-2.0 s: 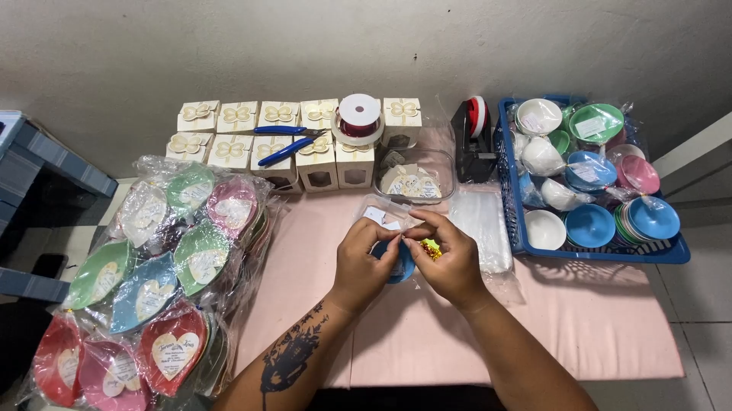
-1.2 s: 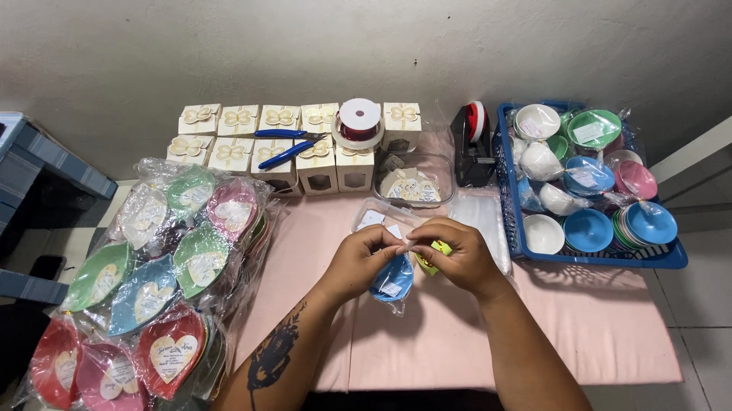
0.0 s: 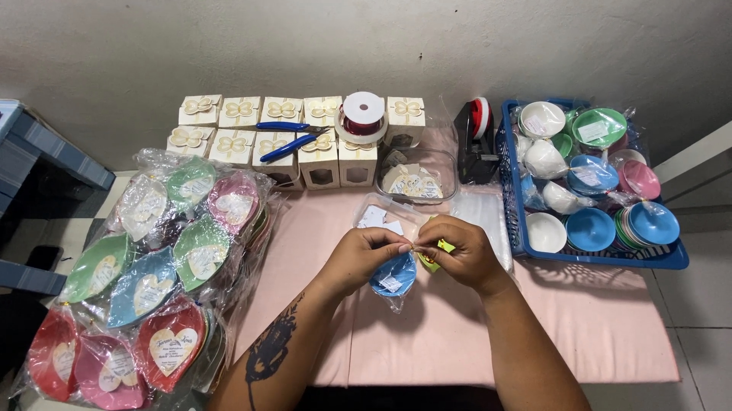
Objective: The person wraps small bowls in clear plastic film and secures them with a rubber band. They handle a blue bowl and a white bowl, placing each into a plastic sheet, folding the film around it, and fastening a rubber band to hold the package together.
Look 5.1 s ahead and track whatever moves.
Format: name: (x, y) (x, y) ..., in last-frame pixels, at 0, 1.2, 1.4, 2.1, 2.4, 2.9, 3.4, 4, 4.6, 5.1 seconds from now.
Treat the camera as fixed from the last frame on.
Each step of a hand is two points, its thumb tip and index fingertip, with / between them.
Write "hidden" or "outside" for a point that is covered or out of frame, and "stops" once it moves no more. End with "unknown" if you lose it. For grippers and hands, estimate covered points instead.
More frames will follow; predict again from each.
blue bowl wrapped in clear plastic with label: (393, 274) (397, 263) (399, 266) (398, 267) (398, 263) (400, 264) (410, 285) (406, 253) (416, 233) (628, 212)
left hand: (408, 251)/(410, 246) (402, 246)/(404, 243) (403, 241)/(407, 239) (410, 248)/(410, 241) (407, 248)/(408, 245) (402, 248)/(402, 253) (413, 258)/(412, 260) (393, 229)/(398, 233) (369, 237)/(381, 217) (369, 232)/(380, 222)
right hand: (415, 246)/(414, 242) (410, 244)/(414, 241) (412, 239)/(415, 237) (414, 240)/(412, 241) (413, 239)/(410, 239) (411, 243)/(408, 241) (413, 244)/(410, 249) (428, 231)/(424, 215) (440, 220)/(438, 214) (669, 241)/(667, 236)

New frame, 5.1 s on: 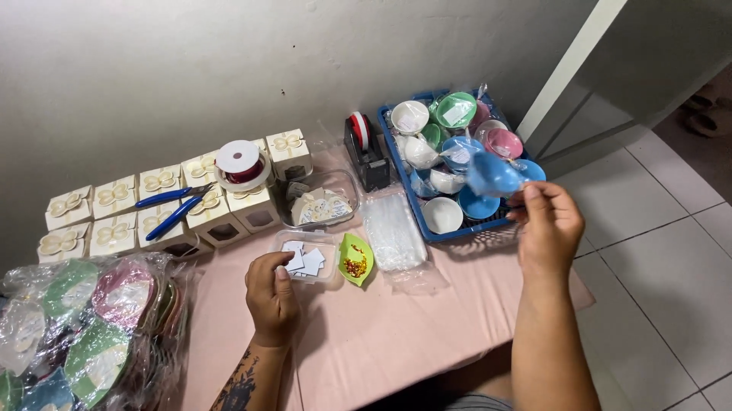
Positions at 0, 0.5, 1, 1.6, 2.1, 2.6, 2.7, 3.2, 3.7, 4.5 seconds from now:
blue bowl wrapped in clear plastic with label: (494, 176) (505, 117) (490, 127) stops
clear plastic bag: hidden hidden hidden hidden hidden hidden hidden (394, 236) (430, 283) (362, 265)
left hand: (279, 270)/(290, 256) (282, 266)/(293, 254) (284, 266)/(296, 255) (297, 267)/(309, 260) (302, 269)/(314, 262) (309, 273)/(318, 267) (331, 285)/(336, 279) (401, 304)/(404, 283) (402, 289)/(388, 277) (334, 274)/(355, 265)
right hand: (530, 189)/(529, 186) (523, 137)/(524, 132) (517, 147)/(512, 139) (426, 277)/(425, 266) (413, 264)/(413, 266) (418, 259)/(417, 268) (417, 259)/(415, 260) (417, 273)/(418, 272) (461, 280)/(452, 285) (382, 271)/(380, 252)

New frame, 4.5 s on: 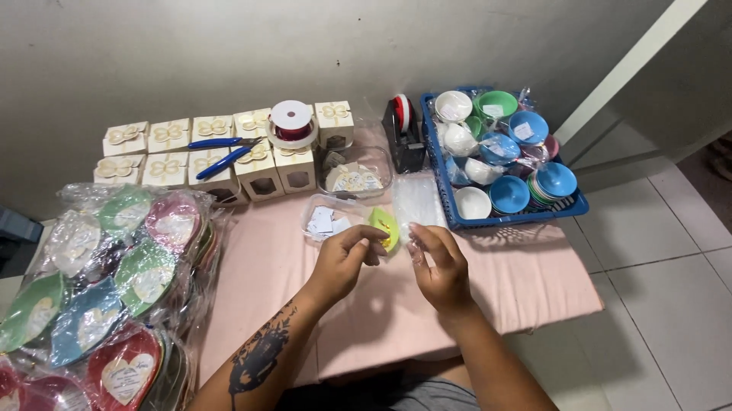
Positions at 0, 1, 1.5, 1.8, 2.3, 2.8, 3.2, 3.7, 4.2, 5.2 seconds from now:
small blue bowl: (509, 194) (509, 194) (509, 194) (509, 194) (509, 194) (509, 194) (509, 194) (509, 196) (513, 193) (368, 234)
clear plastic bag: (393, 236) (356, 227) (344, 217) (343, 218) (346, 205) (313, 224) (321, 223) (321, 225) (324, 228) (316, 221)
left hand: (365, 241)/(385, 236) (353, 231)/(364, 217) (317, 216)/(324, 199) (322, 219)/(325, 194) (300, 216)/(293, 187) (304, 220)/(311, 193) (300, 216)/(307, 198) (306, 218)/(313, 201) (310, 219)/(317, 201) (296, 212)/(300, 189)
right hand: (412, 245)/(413, 226) (365, 203)/(363, 195) (367, 202)/(352, 208) (359, 208)/(356, 206) (354, 228)/(337, 201) (324, 275)/(309, 233) (434, 197)/(431, 192) (528, 200)/(524, 201) (533, 194)/(535, 197) (377, 207)/(382, 220)

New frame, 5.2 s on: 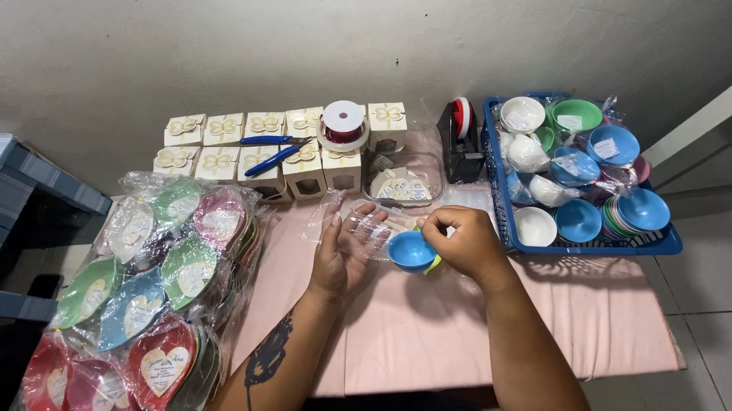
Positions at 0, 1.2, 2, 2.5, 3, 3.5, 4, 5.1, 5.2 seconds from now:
small blue bowl: (412, 250) (388, 225) (398, 227) (379, 219) (386, 224) (377, 228) (333, 213) (363, 218) (367, 221)
clear plastic bag: (357, 228) (368, 222) (381, 231) (385, 220) (391, 221) (388, 222) (351, 199) (383, 211) (387, 213)
left hand: (338, 218)/(343, 193) (361, 227)/(368, 206) (395, 241)/(382, 210) (381, 229)/(371, 210) (367, 219)/(366, 210) (360, 223)/(364, 207) (310, 212)/(316, 201) (367, 230)/(326, 198) (375, 236)/(326, 197)
right hand: (424, 221)/(428, 236) (402, 221)/(407, 208) (415, 210)/(417, 208) (419, 204)/(420, 204) (418, 211)/(420, 208) (408, 216)/(415, 214) (395, 228)/(387, 220) (437, 193)/(441, 182) (429, 199)/(430, 192)

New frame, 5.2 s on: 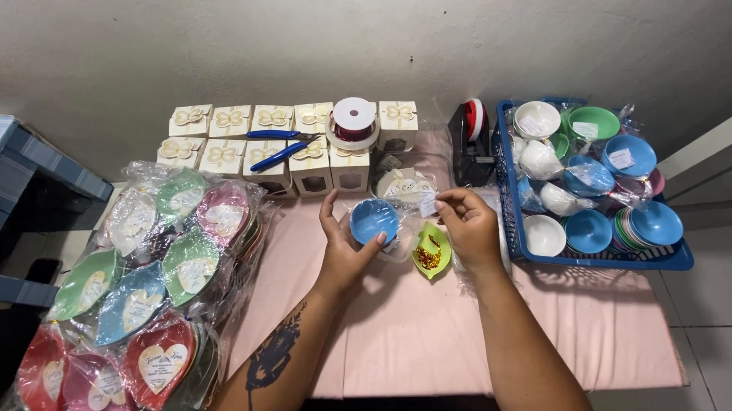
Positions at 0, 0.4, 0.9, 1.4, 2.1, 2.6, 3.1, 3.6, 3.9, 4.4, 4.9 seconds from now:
small blue bowl: (374, 223) (378, 223) (379, 227) (381, 231) (355, 227) (377, 240) (378, 235) (361, 227) (367, 230) (377, 240) (376, 245)
clear plastic bag: (395, 215) (402, 221) (397, 225) (398, 226) (378, 212) (403, 222) (397, 221) (379, 215) (379, 218) (396, 229) (393, 233)
small white paper label: (428, 204) (406, 210) (387, 226) (381, 233) (357, 232) (380, 238) (379, 234) hidden hidden hidden hidden
left hand: (382, 237)/(333, 195) (395, 249)/(363, 201) (401, 249)/(368, 200) (403, 252)/(371, 206) (368, 232)/(349, 202) (403, 252)/(380, 214) (396, 252)/(378, 211) (354, 230)/(367, 203) (364, 233)/(375, 204) (396, 251)/(388, 213) (392, 249)/(391, 219)
right hand: (439, 202)/(439, 195) (448, 213)/(424, 202) (414, 225)/(400, 216) (413, 222)/(409, 221) (404, 232)/(398, 220) (413, 234)/(422, 184) (413, 221)/(413, 207) (401, 247)/(393, 223) (390, 252)/(380, 226) (400, 238)/(395, 235) (401, 237)/(400, 235)

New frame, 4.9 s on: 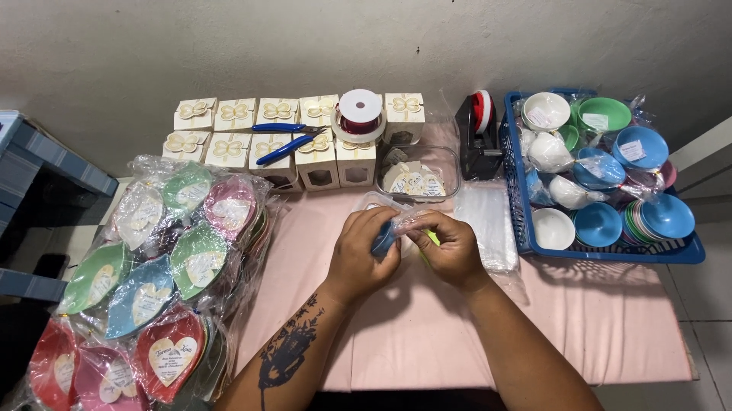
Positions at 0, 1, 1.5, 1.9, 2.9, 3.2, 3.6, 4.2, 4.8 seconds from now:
clear plastic bag: (400, 227) (401, 230) (397, 228) (399, 229) (393, 236) (391, 243) (394, 246) (393, 242) (393, 237)
left hand: (399, 243)/(398, 213) (396, 243)/(397, 215) (395, 242)/(395, 214) (397, 245)/(395, 214) (389, 244)/(390, 233) (394, 250)/(396, 238) (398, 249)/(393, 242) (391, 245)/(389, 238) (396, 238)/(393, 228)
right hand: (408, 231)/(407, 229) (411, 229)/(405, 214) (399, 236)/(397, 230) (403, 234)/(400, 231) (402, 240)/(389, 239) (404, 243)/(398, 248) (400, 246)/(397, 248) (397, 244)/(394, 245) (399, 236)/(393, 234)

